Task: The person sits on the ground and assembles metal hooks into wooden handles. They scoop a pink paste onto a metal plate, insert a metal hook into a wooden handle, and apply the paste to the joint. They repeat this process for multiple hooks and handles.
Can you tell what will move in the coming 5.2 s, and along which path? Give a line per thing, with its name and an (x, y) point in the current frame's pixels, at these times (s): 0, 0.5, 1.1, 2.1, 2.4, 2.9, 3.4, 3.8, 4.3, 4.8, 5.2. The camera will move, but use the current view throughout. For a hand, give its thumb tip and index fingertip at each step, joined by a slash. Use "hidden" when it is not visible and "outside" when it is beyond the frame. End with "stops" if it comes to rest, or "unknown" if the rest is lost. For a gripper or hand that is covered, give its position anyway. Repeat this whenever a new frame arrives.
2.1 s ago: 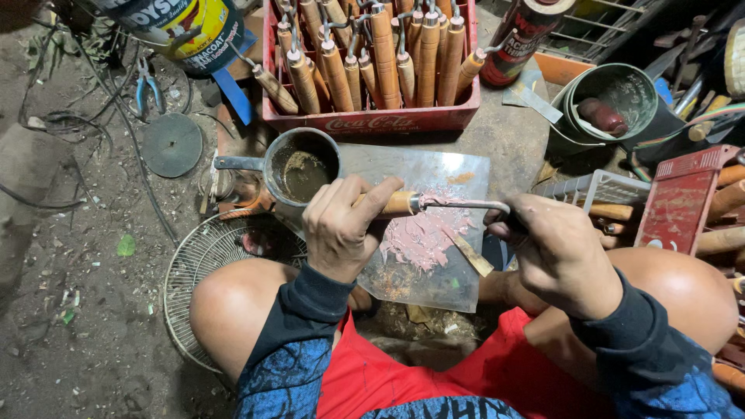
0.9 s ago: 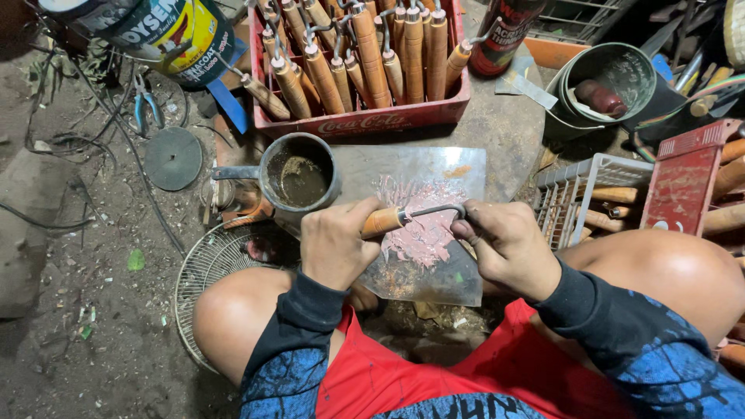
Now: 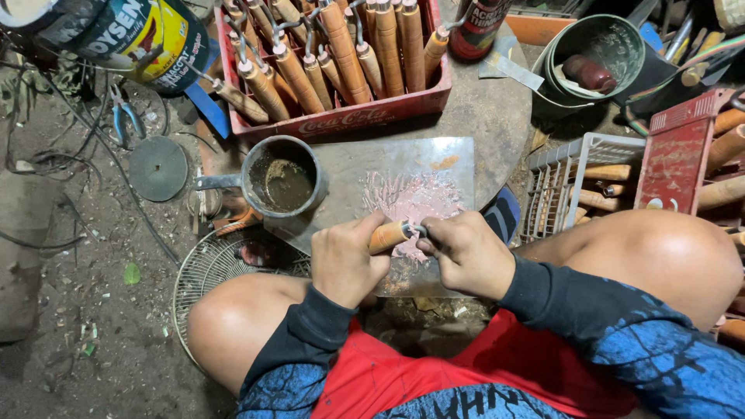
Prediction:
wooden handle: (380, 240) (372, 244) (360, 234) (338, 227) (343, 231) (348, 233) (373, 258) (388, 276) (389, 280) (389, 283) (382, 254)
metal hook: (420, 229) (415, 235) (423, 227) (451, 201) (439, 203) (432, 215) (437, 238) (438, 258) (429, 269) (422, 275) (412, 243)
left hand: (381, 247)/(387, 226) (386, 255)/(394, 230) (356, 245)/(372, 201) (333, 229)/(349, 202) (336, 231)/(351, 205) (343, 237)/(358, 210) (382, 271)/(387, 249) (404, 292)/(408, 278) (391, 291)/(400, 270) (408, 298)/(398, 290) (400, 264)/(400, 252)
right hand: (424, 243)/(431, 245) (436, 256)/(435, 248) (435, 252)/(435, 245) (475, 230)/(485, 242) (463, 231)/(471, 251) (455, 240)/(467, 251) (456, 255)/(468, 258) (459, 273)/(460, 273) (441, 282)/(439, 284) (441, 288)/(428, 279) (424, 258)/(427, 256)

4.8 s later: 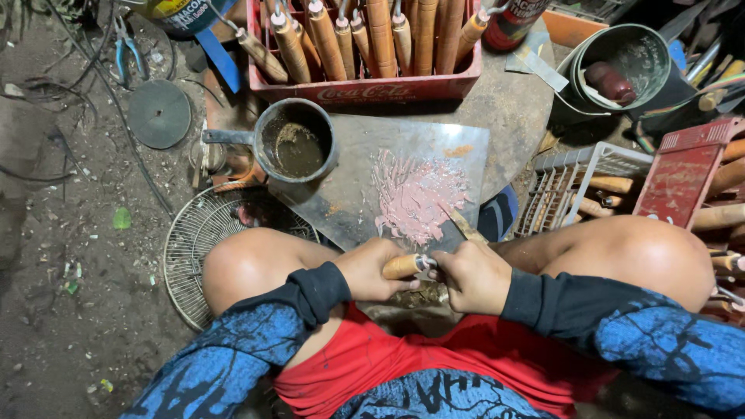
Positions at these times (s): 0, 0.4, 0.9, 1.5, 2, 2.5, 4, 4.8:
wooden handle: (397, 268) (394, 238) (395, 227) (422, 253) (435, 259) (419, 237) (419, 292) (412, 270)
metal hook: (431, 263) (427, 230) (446, 217) (448, 244) (460, 246) (443, 227) (459, 288) (463, 268)
left hand: (415, 285)/(404, 276) (412, 250)/(413, 238) (432, 239)/(437, 223) (449, 268)/(459, 267) (462, 287)/(450, 289) (449, 243)/(449, 242) (439, 318)/(440, 307) (410, 285)/(417, 260)
right hand: (448, 279)/(436, 268) (438, 247)/(441, 245) (513, 169)/(488, 157) (550, 243)/(545, 288) (591, 235)/(568, 280) (541, 213)/(535, 264) (552, 232)/(559, 289) (575, 212)/(580, 266)

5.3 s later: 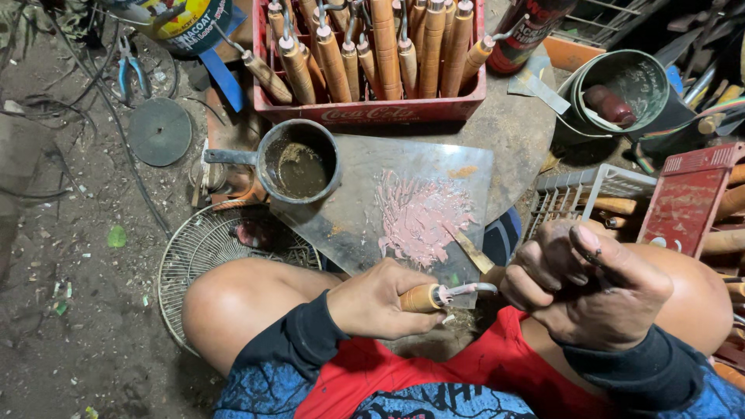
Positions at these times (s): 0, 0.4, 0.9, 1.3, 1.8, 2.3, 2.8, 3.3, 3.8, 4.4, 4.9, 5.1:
wooden handle: (416, 299) (407, 290) (400, 277) (407, 282) (406, 279) (414, 279) (420, 281) (414, 275) (428, 278) (421, 275) (435, 253) (438, 261)
metal hook: (477, 287) (476, 277) (506, 268) (485, 270) (468, 273) (448, 275) (446, 279) (443, 269) (452, 274) (442, 272) (467, 227) (473, 243)
left hand: (435, 324)/(438, 313) (420, 315)/(426, 297) (414, 297)/(416, 284) (421, 305)/(428, 291) (422, 299)/(428, 279) (428, 295)/(425, 286) (434, 293)/(423, 289) (430, 293)/(426, 293) (443, 290)/(440, 291) (436, 298)/(430, 296) (458, 272)/(452, 270) (463, 278)/(468, 272)
right hand: (591, 228)/(596, 278) (591, 225)/(597, 271) (672, 227)/(660, 280) (619, 226)/(618, 280) (549, 246)/(566, 285) (500, 266)/(512, 303) (487, 268)/(501, 299) (535, 234)/(516, 256) (521, 266)/(526, 303) (512, 279)/(521, 301) (584, 186)/(553, 220) (571, 208)/(562, 256)

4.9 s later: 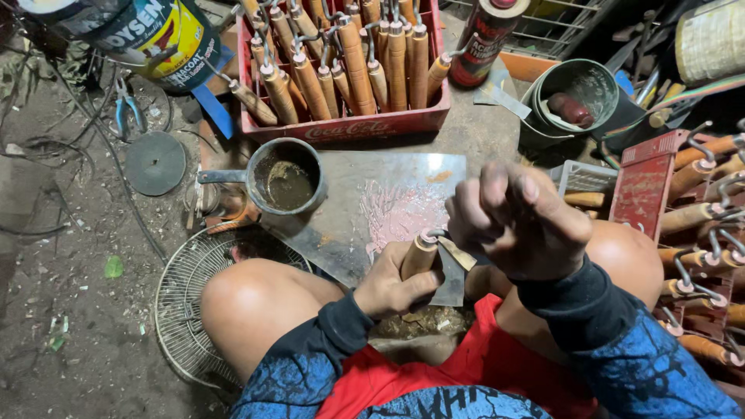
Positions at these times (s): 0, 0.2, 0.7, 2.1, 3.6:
wooden handle: (417, 261) (421, 269) (412, 267) (225, 255) (382, 221)
metal hook: (439, 233) (446, 247) (431, 254) (183, 212) (369, 180)
left hand: (440, 278)/(435, 276) (445, 283)/(450, 277) (438, 278)/(427, 285) (244, 246)/(240, 236) (398, 231)/(396, 216)
right hand: (537, 185)/(517, 219) (529, 207)/(530, 253) (505, 232)/(512, 270) (312, 213)/(313, 202) (440, 256)/(411, 195)

